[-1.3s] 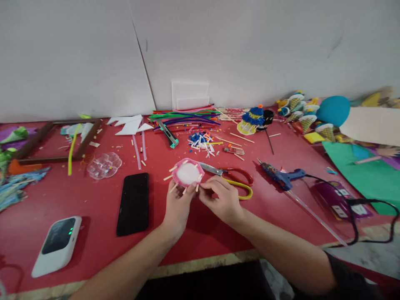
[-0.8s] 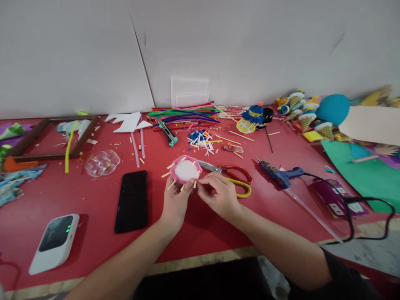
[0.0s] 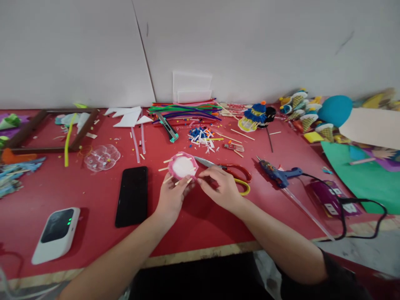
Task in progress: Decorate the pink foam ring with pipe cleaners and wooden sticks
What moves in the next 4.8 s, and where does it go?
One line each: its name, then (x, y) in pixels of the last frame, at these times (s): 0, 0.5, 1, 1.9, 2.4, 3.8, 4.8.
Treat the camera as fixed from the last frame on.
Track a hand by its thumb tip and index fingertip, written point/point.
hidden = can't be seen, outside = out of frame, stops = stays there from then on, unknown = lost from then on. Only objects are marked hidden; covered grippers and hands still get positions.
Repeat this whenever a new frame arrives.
left hand: (193, 177)/(184, 172) (196, 180)/(189, 177) (196, 181)/(190, 178) (195, 179)/(186, 173) (192, 177)/(185, 172) (194, 180)/(187, 174) (196, 181)/(188, 175)
right hand: (201, 180)/(198, 179) (198, 182)/(196, 183) (198, 182)/(195, 184) (198, 184)/(195, 183) (201, 183)/(194, 182) (202, 184)/(192, 183) (200, 183)/(202, 193)

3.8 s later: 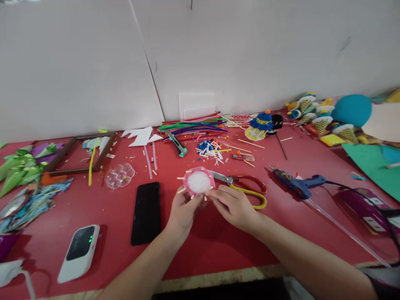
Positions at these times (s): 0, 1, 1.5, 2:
pink ring with white center, wooden sticks and pipe cleaner: (199, 182) (202, 184) (183, 175) (187, 176)
blue hot glue gun: (297, 185) (297, 185) (298, 185) (305, 179)
left hand: (206, 195)/(198, 189) (208, 195)/(200, 189) (191, 185)/(183, 187) (196, 188)/(189, 190)
right hand: (214, 199)/(204, 197) (213, 197)/(216, 208) (304, 177)/(296, 173) (300, 182)/(298, 176)

